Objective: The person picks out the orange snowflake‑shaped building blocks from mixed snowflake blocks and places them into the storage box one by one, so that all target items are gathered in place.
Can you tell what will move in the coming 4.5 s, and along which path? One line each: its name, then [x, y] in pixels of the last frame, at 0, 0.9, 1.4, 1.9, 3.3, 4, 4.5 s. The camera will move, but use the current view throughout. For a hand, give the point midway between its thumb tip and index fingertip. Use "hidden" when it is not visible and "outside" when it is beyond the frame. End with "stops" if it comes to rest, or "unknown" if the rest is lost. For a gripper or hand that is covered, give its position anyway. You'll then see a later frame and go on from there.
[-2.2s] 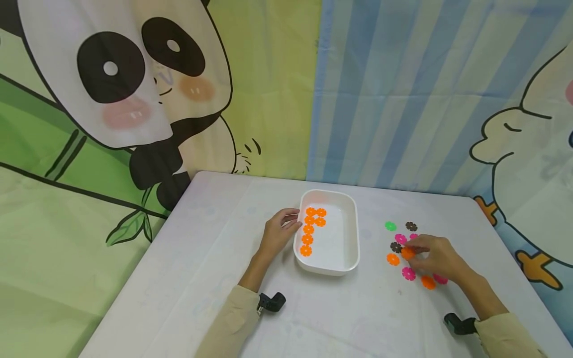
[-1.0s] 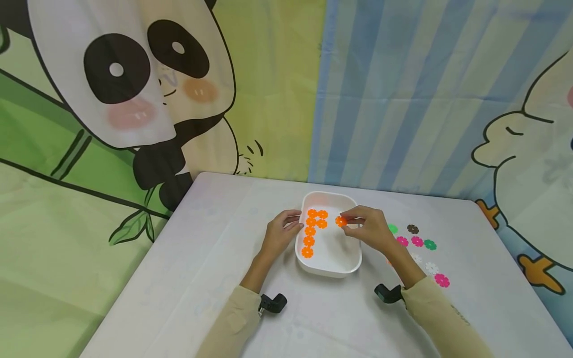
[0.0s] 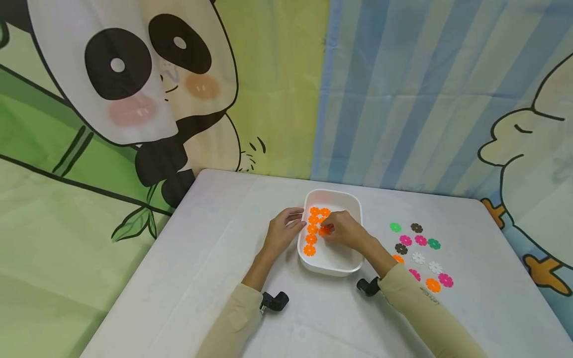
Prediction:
orange snowflake block: [398, 261] [398, 261] [398, 261] [398, 261] [398, 260] [398, 255] [383, 237]
right hand: [320, 232] [320, 233] [320, 232] [321, 227] [396, 264] [395, 256] [381, 238]

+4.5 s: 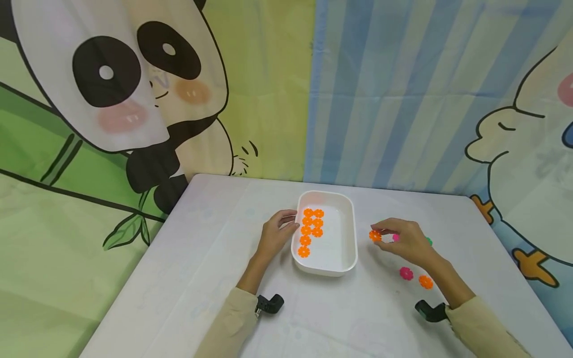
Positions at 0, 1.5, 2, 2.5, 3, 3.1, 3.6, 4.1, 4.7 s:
orange snowflake block: [375, 236] [317, 240] stops
right hand: [373, 237] [310, 241] [312, 238] [365, 235] [411, 268] [414, 273] [418, 284] [422, 288] [419, 290]

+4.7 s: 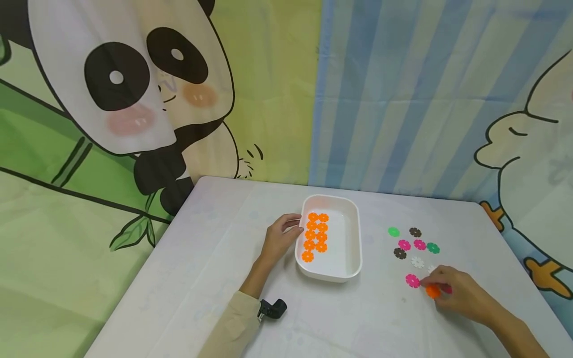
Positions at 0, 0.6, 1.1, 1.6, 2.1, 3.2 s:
orange snowflake block: [433, 290] [433, 291] [434, 292] [417, 281] [384, 255] [321, 256]
right hand: [426, 298] [427, 298] [428, 298] [415, 283] [384, 259] [317, 258]

